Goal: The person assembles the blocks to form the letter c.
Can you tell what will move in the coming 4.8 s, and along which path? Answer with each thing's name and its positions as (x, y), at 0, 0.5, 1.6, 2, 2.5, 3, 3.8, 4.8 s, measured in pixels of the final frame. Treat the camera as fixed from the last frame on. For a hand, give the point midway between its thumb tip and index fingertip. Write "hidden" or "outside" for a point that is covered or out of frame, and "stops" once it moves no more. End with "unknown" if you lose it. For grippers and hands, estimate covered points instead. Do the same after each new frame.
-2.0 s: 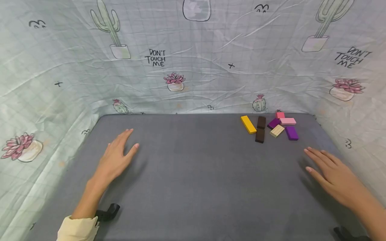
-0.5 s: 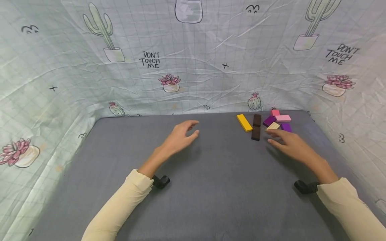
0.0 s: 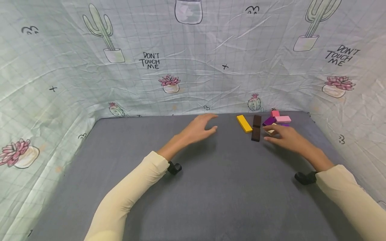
yellow block: (244, 123) (244, 123) (244, 123) (245, 124) (245, 124) (242, 123) (232, 122) (212, 125)
left hand: (216, 121) (230, 119) (244, 121) (246, 125) (246, 126) (242, 124) (232, 124) (212, 127)
right hand: (263, 135) (261, 132) (257, 134) (257, 134) (256, 135) (256, 135) (256, 135) (251, 137)

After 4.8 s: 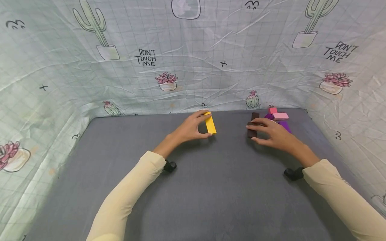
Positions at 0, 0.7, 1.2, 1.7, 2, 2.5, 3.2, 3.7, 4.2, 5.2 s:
yellow block: (210, 124) (199, 132) (192, 145) (189, 150) stops
dark brown block: (252, 131) (246, 131) (237, 131) (224, 129) (217, 128) (204, 127) (195, 130) (192, 131) (189, 132) (188, 132)
left hand: (210, 125) (199, 134) (192, 146) (189, 151) stops
right hand: (250, 134) (246, 136) (237, 136) (224, 134) (216, 132) (203, 130) (193, 131) (191, 130) (188, 131) (187, 132)

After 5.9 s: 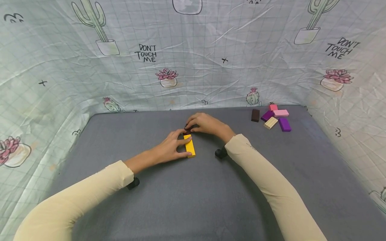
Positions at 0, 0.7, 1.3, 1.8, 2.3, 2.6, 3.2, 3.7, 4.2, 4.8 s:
dark brown block: (256, 115) (256, 115) (256, 115) (256, 115) (255, 115) (255, 115) (253, 116) (250, 115) (246, 118) (236, 126)
right hand: (187, 130) (189, 129) (211, 120) (252, 114) (253, 115) (252, 117) (251, 117) (251, 119) (248, 121) (239, 130)

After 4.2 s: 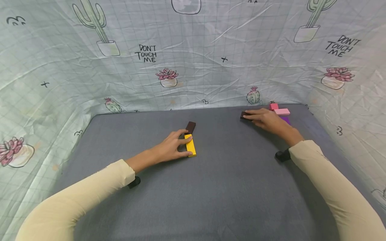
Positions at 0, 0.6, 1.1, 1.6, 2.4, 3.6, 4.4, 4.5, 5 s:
dark brown block: (246, 116) (236, 125) (234, 133) (233, 139) (213, 161) (202, 160) stops
right hand: (248, 120) (239, 129) (234, 137) (232, 143) (212, 164) (204, 164) (205, 165) stops

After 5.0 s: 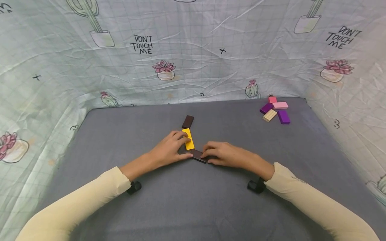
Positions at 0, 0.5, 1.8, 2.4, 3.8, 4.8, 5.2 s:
right hand: (204, 161) (202, 163) (203, 163) (205, 161) (284, 117) (282, 119) (281, 121)

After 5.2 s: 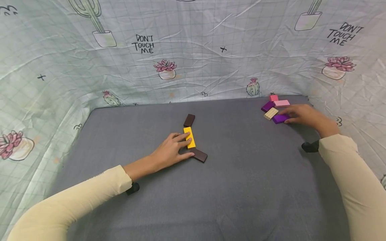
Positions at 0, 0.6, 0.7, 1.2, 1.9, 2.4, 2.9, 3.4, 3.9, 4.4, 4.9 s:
bright purple block: (281, 118) (280, 120) (280, 120) (278, 120) (271, 118) (259, 116) (242, 112) (227, 112) (218, 111) (210, 109) (203, 109)
right hand: (282, 119) (281, 120) (281, 121) (280, 121) (273, 120) (259, 117) (243, 113) (228, 113) (220, 112) (210, 110) (202, 109)

